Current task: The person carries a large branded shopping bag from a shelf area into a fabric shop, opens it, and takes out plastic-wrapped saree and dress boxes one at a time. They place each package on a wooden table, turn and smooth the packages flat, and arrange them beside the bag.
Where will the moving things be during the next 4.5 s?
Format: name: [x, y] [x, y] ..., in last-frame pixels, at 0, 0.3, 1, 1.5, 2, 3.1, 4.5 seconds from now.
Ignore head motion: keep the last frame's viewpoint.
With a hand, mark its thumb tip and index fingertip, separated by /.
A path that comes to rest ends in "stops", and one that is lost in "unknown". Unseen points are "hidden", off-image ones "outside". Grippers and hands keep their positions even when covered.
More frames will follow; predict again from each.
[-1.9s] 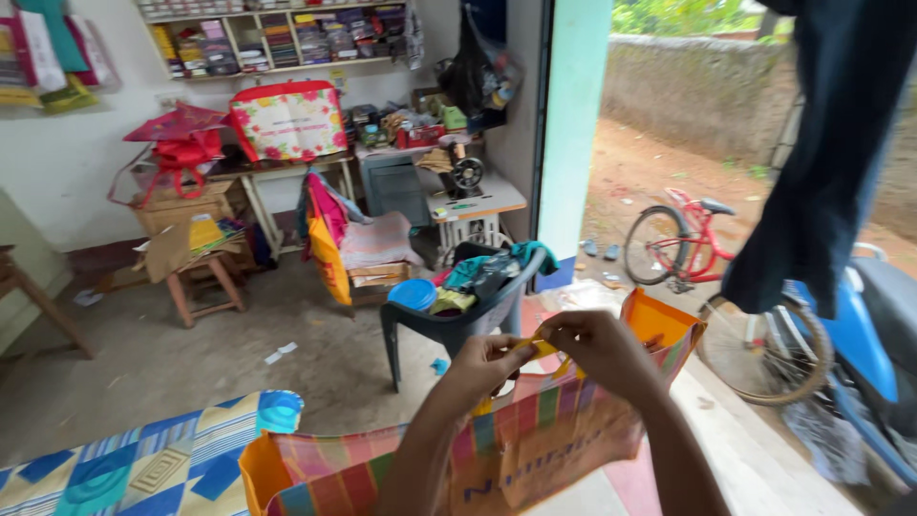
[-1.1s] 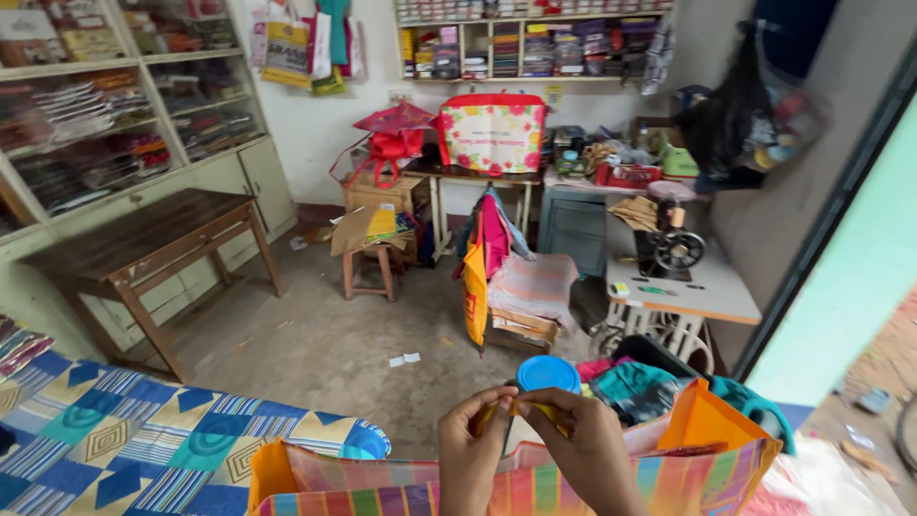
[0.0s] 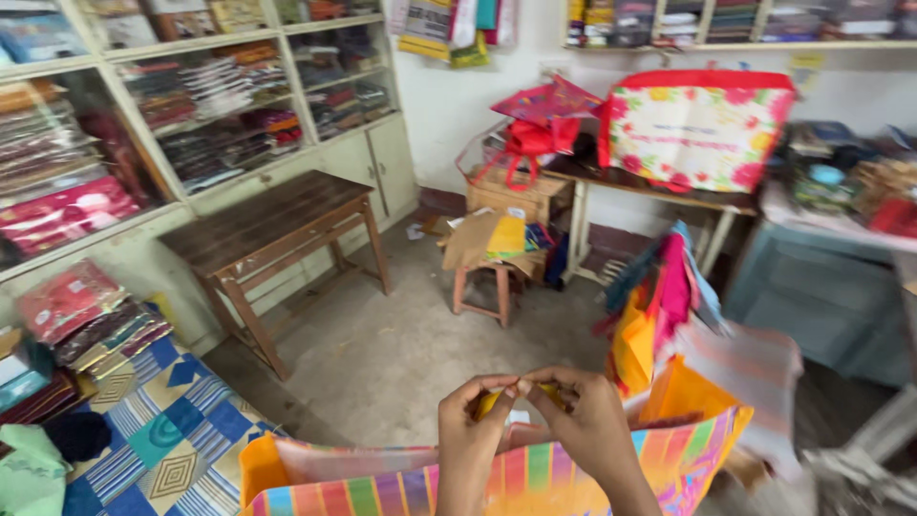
orange Namrata shopping bag: [509, 480] [511, 384] [417, 253] [353, 230] [308, 202] [245, 202] [261, 252]
left hand: [513, 388]/[516, 382] [493, 332]/[494, 325] [406, 224]/[408, 222] [338, 206]/[339, 205] [288, 183]/[288, 182] [218, 173]/[217, 171] [280, 271]/[282, 265]
right hand: [525, 389]/[528, 384] [502, 318]/[502, 319] [409, 212]/[409, 213] [340, 194]/[340, 198] [291, 172]/[291, 175] [224, 172]/[218, 166] [293, 269]/[276, 257]

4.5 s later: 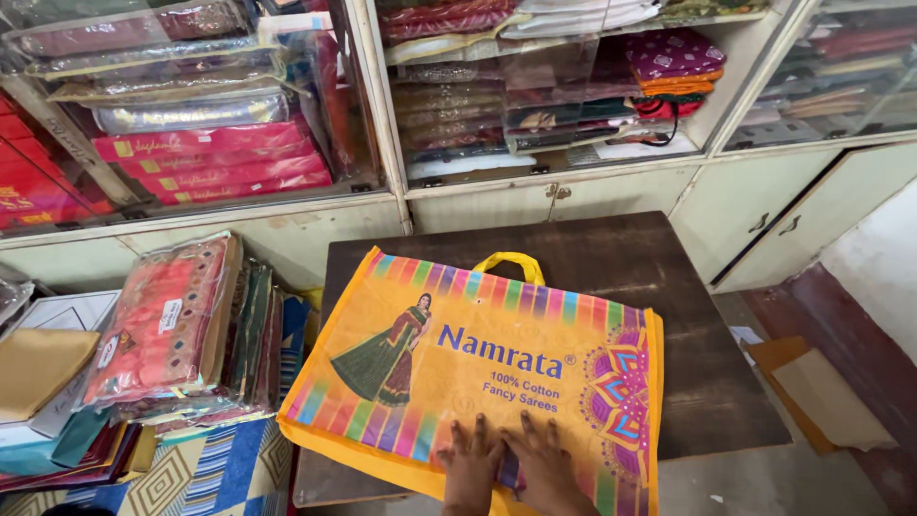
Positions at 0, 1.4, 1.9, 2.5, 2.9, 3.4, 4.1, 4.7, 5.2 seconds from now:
orange Namrata shopping bag: [484, 376] [484, 336] [485, 330] [490, 329] [466, 326] [403, 336] [337, 333] [332, 326] [332, 321]
left hand: [491, 455]/[503, 430] [508, 425]/[493, 382] [560, 384]/[521, 362] [615, 399]/[542, 351] [543, 446]/[498, 375] [470, 416]/[424, 414] [350, 418]/[328, 408] [432, 430]/[393, 405] [381, 435]/[370, 398]
right hand: [514, 497]/[500, 427] [522, 420]/[505, 381] [569, 371]/[535, 354] [566, 358]/[543, 304] [545, 400]/[524, 341] [477, 386]/[455, 359] [435, 446]/[390, 420] [436, 413]/[426, 397] [436, 385]/[427, 380]

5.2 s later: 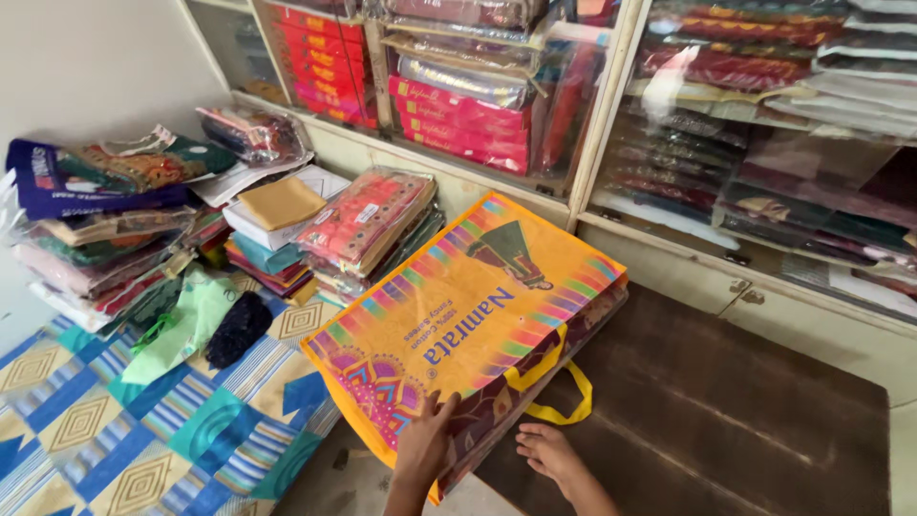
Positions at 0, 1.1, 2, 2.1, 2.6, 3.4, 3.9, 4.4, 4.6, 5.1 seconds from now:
plastic-wrapped purple saree: [502, 401] [495, 417] [526, 430] [526, 430] [543, 407] [610, 414] [642, 432] [812, 468] [877, 444] [681, 460]
left hand: [446, 431]/[457, 396] [467, 472]/[457, 424] [459, 470]/[465, 435] [473, 468]/[475, 436] [488, 487]/[497, 445] outside/[613, 506] outside [760, 459]/[758, 434] [778, 409]/[772, 394] [552, 330]/[533, 303]
right hand: [511, 428]/[508, 418] [464, 453]/[461, 444] [553, 432]/[540, 435] [569, 434]/[566, 433] [512, 418]/[515, 423] [661, 501]/[653, 495] outside outside/[911, 463] [813, 489]/[823, 445] [621, 478]/[635, 428]

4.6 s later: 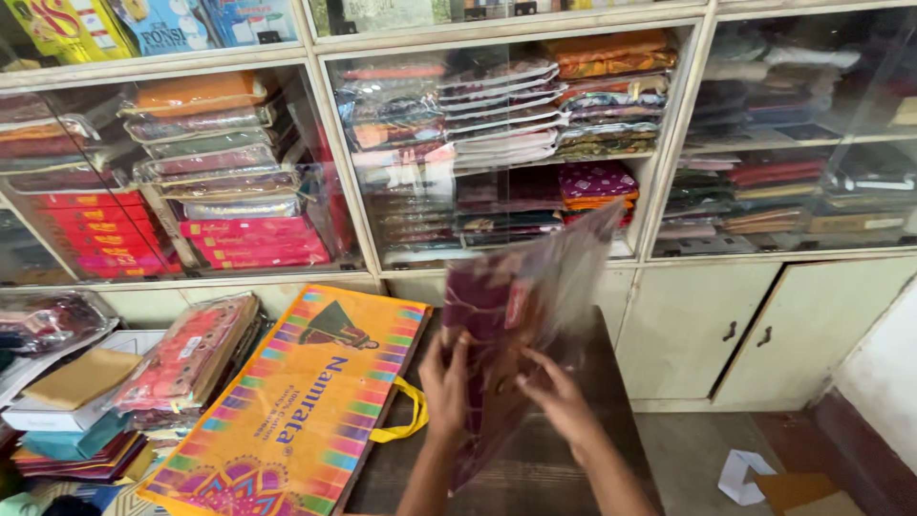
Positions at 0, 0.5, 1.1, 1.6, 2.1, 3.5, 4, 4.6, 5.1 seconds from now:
plastic-wrapped purple saree: [516, 330] [475, 416] [487, 436] [488, 439] [485, 436] [528, 415] stops
left hand: [463, 336]/[465, 330] [366, 373]/[344, 359] outside/[462, 484] outside/[459, 483] outside/[460, 510] outside/[581, 485] outside/[553, 491] outside outside
right hand: [519, 378]/[526, 353] [447, 456]/[446, 414] outside/[510, 472] outside/[510, 473] [538, 493]/[537, 443] [655, 500]/[679, 489] [666, 497]/[637, 498] [569, 485]/[582, 444] [598, 486]/[594, 479]

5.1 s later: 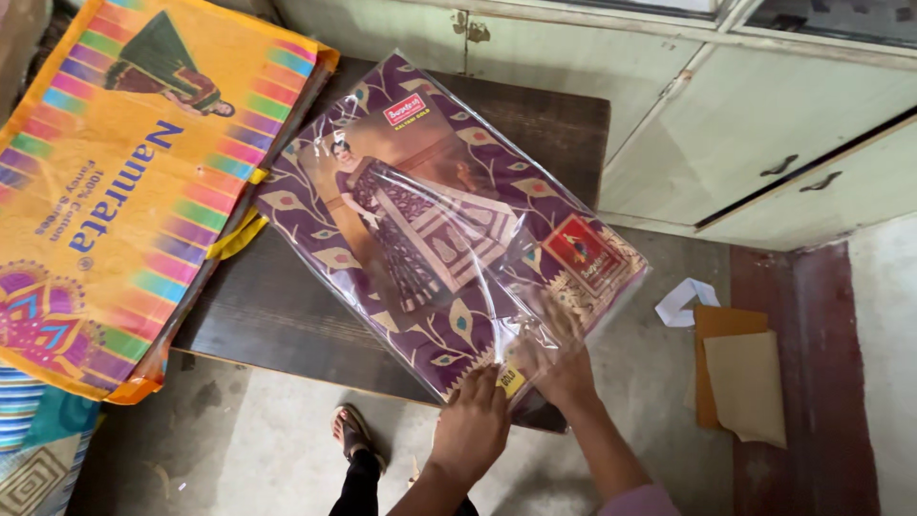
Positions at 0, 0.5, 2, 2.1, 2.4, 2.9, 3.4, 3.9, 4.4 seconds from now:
plastic-wrapped purple saree: [444, 229] [440, 228] [444, 236] [447, 230] [446, 235] [445, 241] [454, 247] [447, 244] [476, 259]
left hand: [505, 407]/[498, 388] [507, 393]/[499, 372] [491, 381]/[487, 385] [504, 400]/[493, 390] [506, 444]/[493, 405] [441, 424]/[447, 392] [423, 382]/[421, 348] [392, 331]/[373, 292] [391, 315]/[378, 272]
right hand: [517, 342]/[516, 329] [536, 369]/[574, 352] [545, 354]/[540, 347] [542, 354]/[538, 347] [544, 357]/[542, 354] [560, 358]/[558, 352] [573, 376]/[568, 378] [418, 311]/[436, 269] [419, 316]/[451, 282]

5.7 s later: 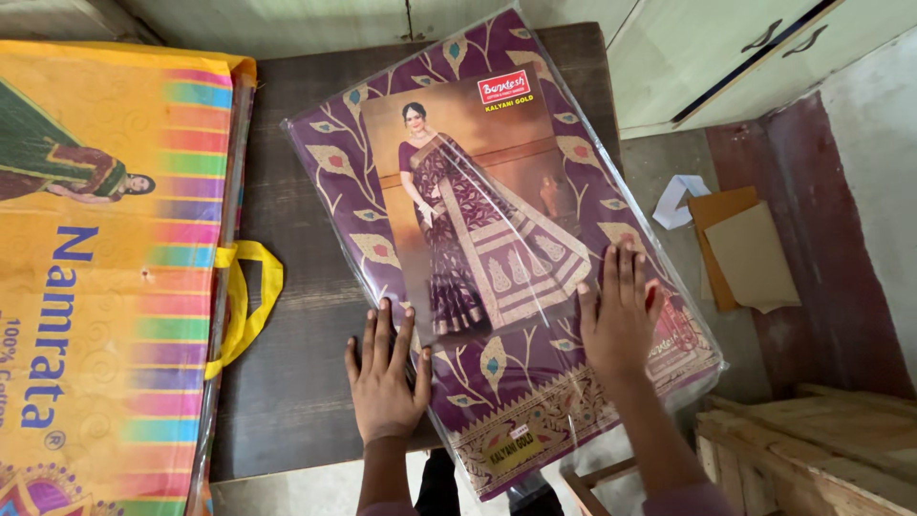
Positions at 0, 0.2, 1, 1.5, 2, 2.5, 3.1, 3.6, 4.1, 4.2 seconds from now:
plastic-wrapped purple saree: [499, 244] [497, 244] [496, 243] [474, 237] [474, 237] [484, 243] [511, 219] [515, 217] [509, 210] [506, 208]
left hand: [424, 351]/[408, 310] [423, 351]/[407, 310] [412, 340]/[404, 302] [481, 351]/[454, 303] [393, 373]/[376, 333] [417, 389]/[392, 351] [419, 333]/[397, 294] [436, 353]/[416, 313] [436, 347]/[423, 313] [413, 349]/[401, 316]
right hand: [583, 281]/[616, 246] [500, 324]/[540, 284] [547, 305]/[566, 272] [540, 327]/[555, 278] [562, 306]/[607, 271] [562, 305]/[607, 263] [564, 304]/[576, 297] [570, 291]/[643, 250] [469, 305]/[492, 246] [439, 315]/[458, 256]

